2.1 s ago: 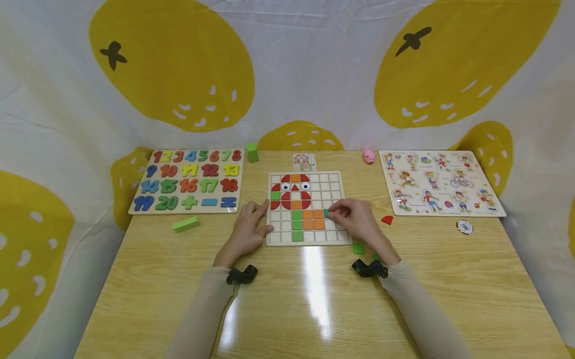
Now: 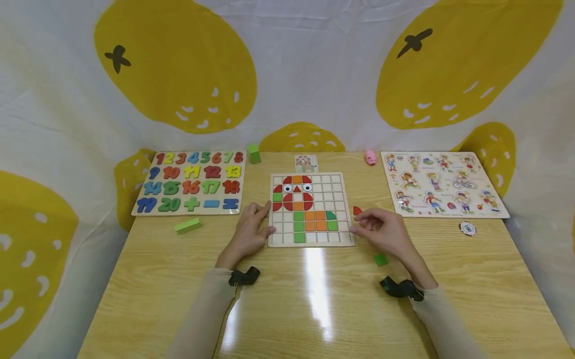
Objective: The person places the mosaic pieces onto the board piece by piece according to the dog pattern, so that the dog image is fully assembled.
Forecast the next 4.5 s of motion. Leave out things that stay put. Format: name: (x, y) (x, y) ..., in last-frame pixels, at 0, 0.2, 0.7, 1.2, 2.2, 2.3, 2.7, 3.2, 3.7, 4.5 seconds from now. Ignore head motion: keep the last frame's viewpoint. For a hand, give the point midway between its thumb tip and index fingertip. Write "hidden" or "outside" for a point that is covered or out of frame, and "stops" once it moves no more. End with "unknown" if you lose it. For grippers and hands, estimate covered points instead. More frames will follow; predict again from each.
green square mosaic piece: (381, 259) (379, 259) (371, 242) (338, 234) (333, 237) stops
red quarter-circle mosaic piece: (358, 210) (358, 210) (358, 210) (358, 210) (358, 210) (358, 212) (359, 209) (340, 182) (321, 183) (316, 187)
right hand: (354, 231) (376, 252) (370, 244) (336, 239) (356, 213) (358, 210) (358, 208) (338, 185) (321, 181) (316, 187)

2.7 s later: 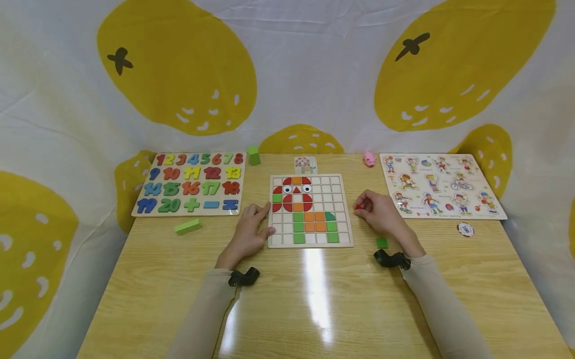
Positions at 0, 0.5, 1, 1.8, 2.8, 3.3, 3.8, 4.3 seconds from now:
green square mosaic piece: (382, 242) hidden hidden hidden (382, 243) (370, 222) (323, 196) (317, 198)
red quarter-circle mosaic piece: (358, 209) (339, 183) (320, 184) (315, 188) stops
right hand: (357, 209) (337, 185) (320, 182) (315, 188) (387, 246) (369, 222) (323, 197) (318, 200)

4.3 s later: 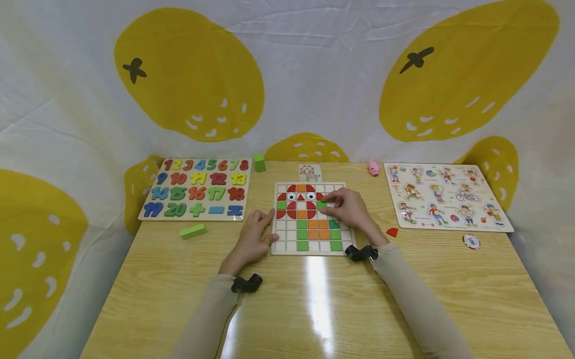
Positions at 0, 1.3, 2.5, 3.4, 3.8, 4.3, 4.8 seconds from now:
red quarter-circle mosaic piece: (393, 232) (396, 233) (347, 209) (322, 214) stops
blue semicircle mosaic piece: (374, 230) (374, 230) hidden hidden hidden (375, 230) (351, 223)
right hand: (322, 207) (394, 232) (352, 211) (322, 213) (342, 210) (373, 231) (351, 225)

